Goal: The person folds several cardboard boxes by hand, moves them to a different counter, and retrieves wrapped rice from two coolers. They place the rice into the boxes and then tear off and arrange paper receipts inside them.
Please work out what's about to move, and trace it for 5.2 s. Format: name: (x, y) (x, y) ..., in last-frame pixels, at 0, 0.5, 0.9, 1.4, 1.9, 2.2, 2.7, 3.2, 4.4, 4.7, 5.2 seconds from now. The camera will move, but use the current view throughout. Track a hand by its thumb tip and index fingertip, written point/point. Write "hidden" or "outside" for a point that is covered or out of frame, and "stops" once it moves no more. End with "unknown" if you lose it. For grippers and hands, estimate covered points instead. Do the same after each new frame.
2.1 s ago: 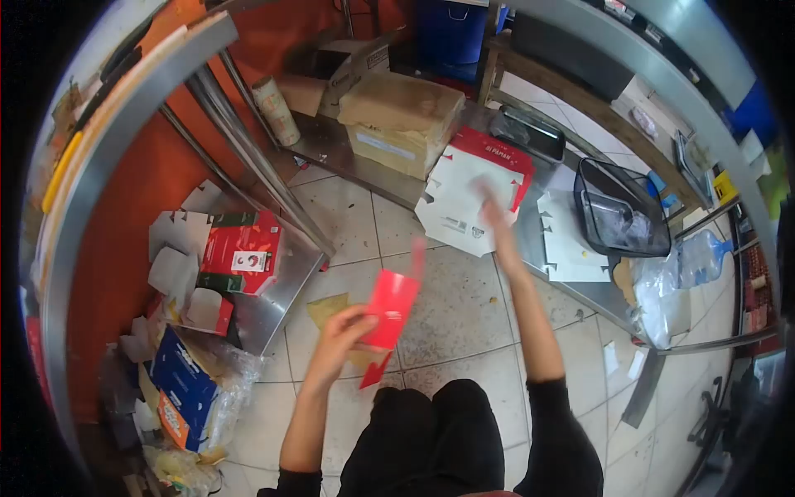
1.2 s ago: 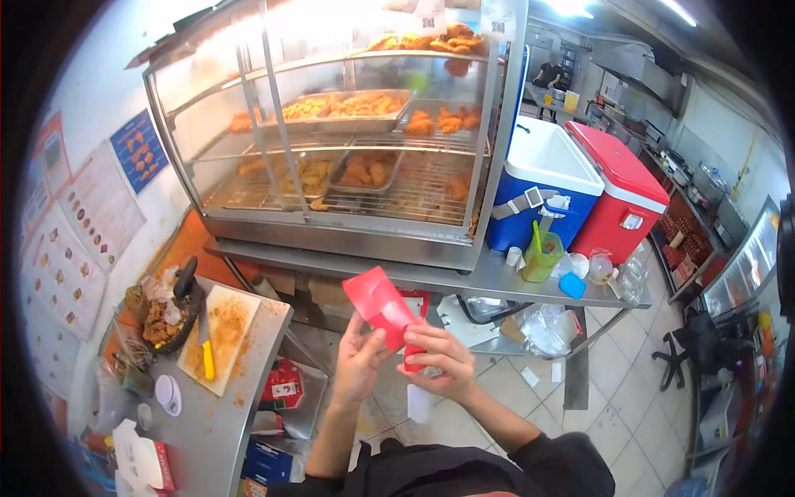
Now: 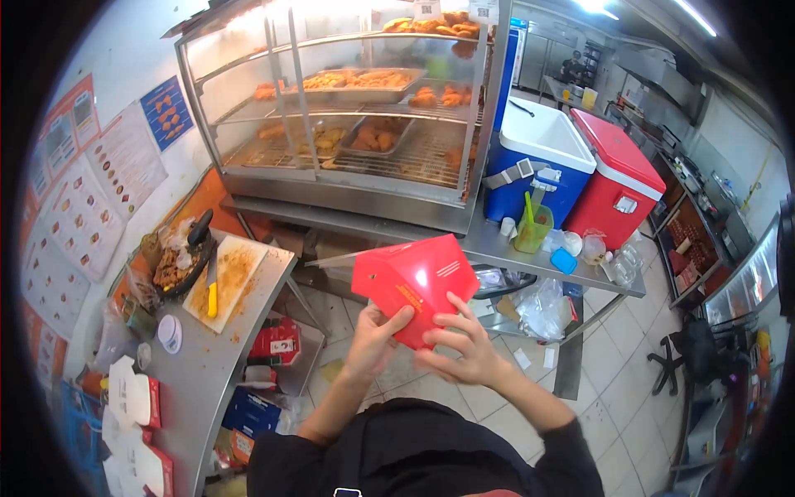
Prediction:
small red takeaway box: (416, 286) (335, 334) (283, 415) (150, 408) (150, 404) (157, 391) stops
red cooler lid: (617, 152) (617, 152) (617, 152) (617, 152) (617, 152) (617, 152) (617, 152) (615, 142) (661, 143) stops
left hand: (390, 299)/(401, 289) (342, 342)/(363, 325) (271, 414)/(263, 398) (156, 412)/(140, 407) (178, 383)/(161, 367) (282, 356)/(267, 332) (494, 116)/(491, 93) (560, 143)/(566, 137) (558, 147)/(548, 143) (553, 150)/(543, 146) (558, 104)/(556, 112)
right hand: (429, 361)/(428, 353) (365, 354)/(369, 345) (272, 376)/(281, 370) (157, 410)/(142, 390) (309, 417)/(304, 398) (425, 416)/(440, 396) (599, 201)/(608, 175) (595, 152)/(594, 141) (614, 134)/(617, 133) (571, 174)/(564, 168) (570, 100)/(563, 100)

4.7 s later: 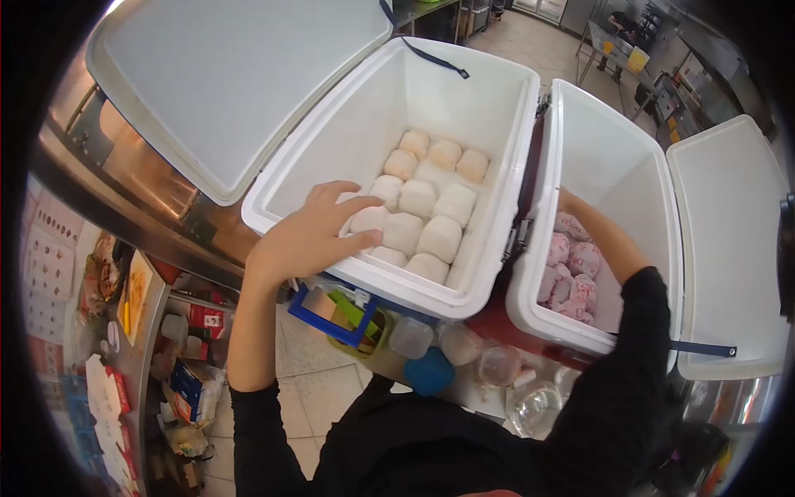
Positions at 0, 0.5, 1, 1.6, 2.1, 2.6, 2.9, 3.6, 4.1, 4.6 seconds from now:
rice ball in red-printed wrapper: hidden (457, 96) (308, 153) (300, 143) (302, 138) (275, 170) (276, 170) (288, 166) (220, 287) (188, 389)
rice ball in white wrapper: hidden hidden hidden (433, 164) (371, 97) (247, 126) (247, 126) (253, 130) (243, 135) (159, 410)
left hand: (371, 229)/(372, 199) (393, 81)/(425, 97) (286, 127)/(317, 122) (263, 115)/(292, 98) (262, 115)/(292, 100) (241, 103)/(297, 103) (241, 105)/(297, 100) (247, 106)/(298, 103) (234, 108)/(285, 95) (155, 395)/(171, 366)
right hand: (537, 194)/(531, 177) (468, 57)/(465, 53) (433, 193)/(428, 180) (429, 169)/(433, 159) (369, 86)/(373, 82) (401, 197)/(411, 192) (431, 230)/(431, 195) (414, 193)/(409, 182) (390, 201)/(402, 184) (470, 51)/(465, 42)

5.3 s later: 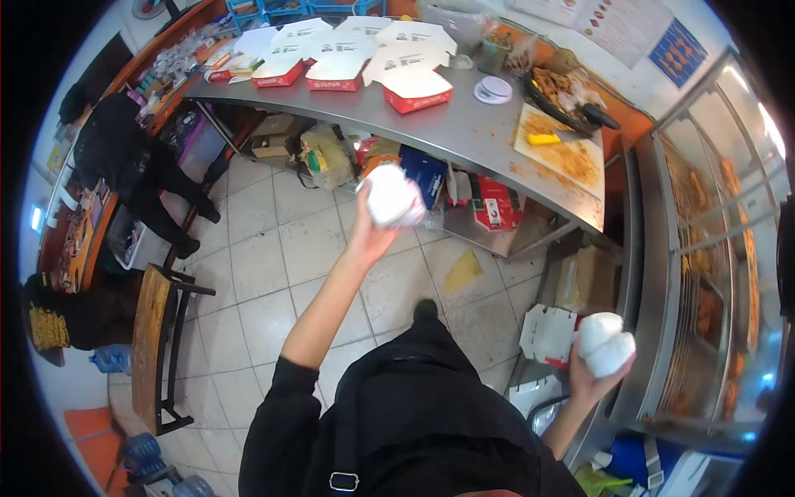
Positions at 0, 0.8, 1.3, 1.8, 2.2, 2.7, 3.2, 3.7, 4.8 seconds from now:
rice ball in red-printed wrapper: (410, 209) (463, 130) (480, 106) stops
rice ball in white wrapper: (388, 194) (477, 107) (391, 53) (343, 81) (350, 77) (338, 66) stops
rice ball in white wrapper: (611, 355) (550, 133) (441, 30) (413, 65) stops
rice ball in white wrapper: (599, 331) (525, 102) (420, 14) (384, 27) (355, 55) hidden hidden hidden hidden
left hand: (363, 177)/(399, 175) (479, 102)/(477, 98) (393, 45)/(392, 51) (350, 81)/(339, 76) (356, 77)/(344, 73) (374, 84)/(374, 80) (502, 189)/(497, 201) (608, 241)/(605, 250) unknown
right hand: (635, 353)/(624, 329) (556, 100)/(545, 101) (418, 21)/(429, 9) (381, 31)/(383, 21) (361, 55)/(351, 53) (457, 120)/(475, 107) (723, 406)/(737, 417) unknown

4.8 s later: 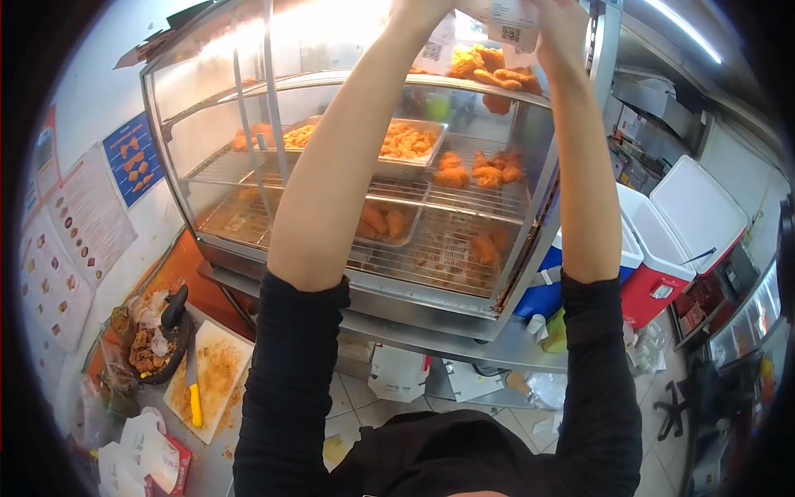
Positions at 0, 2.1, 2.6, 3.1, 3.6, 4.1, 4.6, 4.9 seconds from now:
empty red and white takeaway box: hidden hidden hidden hidden hidden hidden (89, 361) (99, 377)
bunch of paper receipts: (507, 22) hidden outside hidden hidden hidden hidden hidden

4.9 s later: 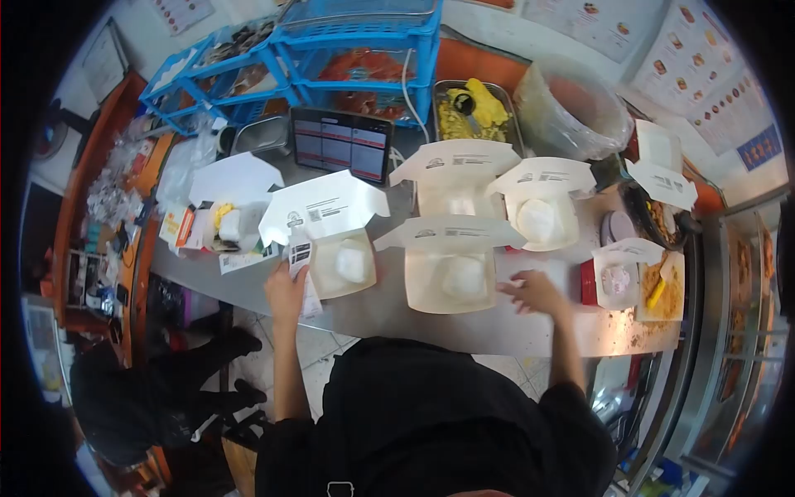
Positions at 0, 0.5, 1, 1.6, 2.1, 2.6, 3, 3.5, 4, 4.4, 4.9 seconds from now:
rice ball in white wrapper: (463, 278) (427, 311) (382, 289) (382, 289) (382, 289) (382, 289) (374, 289) (365, 285) stops
large red and white takeaway box: (450, 273) (411, 309) (267, 346) (267, 346) (267, 346) (267, 346) (326, 295) (341, 281) stops
bunch of paper receipts: (303, 271) (317, 235) (292, 250) (301, 277) (313, 271) (296, 301) (306, 300) (245, 308) (328, 267) (369, 273) (466, 273)
single paper receipt: hidden hidden hidden (335, 269) (363, 255) (433, 289) (413, 293) (409, 290) (448, 287) (454, 270) (455, 270)
left hand: (306, 264)/(292, 262) (310, 223)/(299, 219) (288, 221)/(294, 216) (273, 255)/(301, 256) (293, 263)/(306, 249) (292, 297)/(286, 288) (310, 296)/(293, 287) (238, 303)/(239, 294) (321, 263)/(328, 225) (362, 279)/(370, 240) (458, 280)/(463, 242)
right hand: (509, 278)/(518, 279) (464, 310)/(460, 296) (348, 261)/(362, 239) (334, 268)/(334, 246) (361, 266)/(367, 230) (412, 290)/(426, 288) (395, 287)/(403, 286) (397, 285)/(404, 281) (455, 275)/(454, 257) (467, 256)/(472, 241) (525, 254)/(524, 244)

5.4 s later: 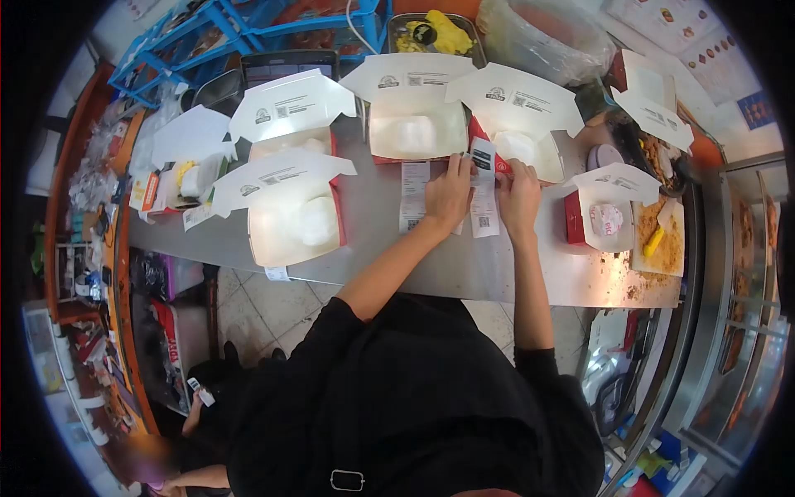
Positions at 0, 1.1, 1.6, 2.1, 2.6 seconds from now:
small red takeaway box: (602, 215) (611, 214) (594, 218) (510, 191) (500, 180)
rice ball in red-printed wrapper: (606, 220) (610, 220) (595, 231) (517, 205) hidden
red and white takeaway box: (517, 140) (524, 123) stops
bunch of paper receipts: (483, 189) (491, 220) (486, 226) hidden hidden
left hand: (471, 186)/(471, 167) (500, 220)/(509, 192) (479, 253)/(491, 223) (477, 272)/(486, 246) (474, 272)/(481, 241)
right hand: (502, 171)/(506, 163) (632, 217)/(641, 214) (617, 241)/(619, 232) (541, 197)/(551, 191) (486, 212)/(501, 175)

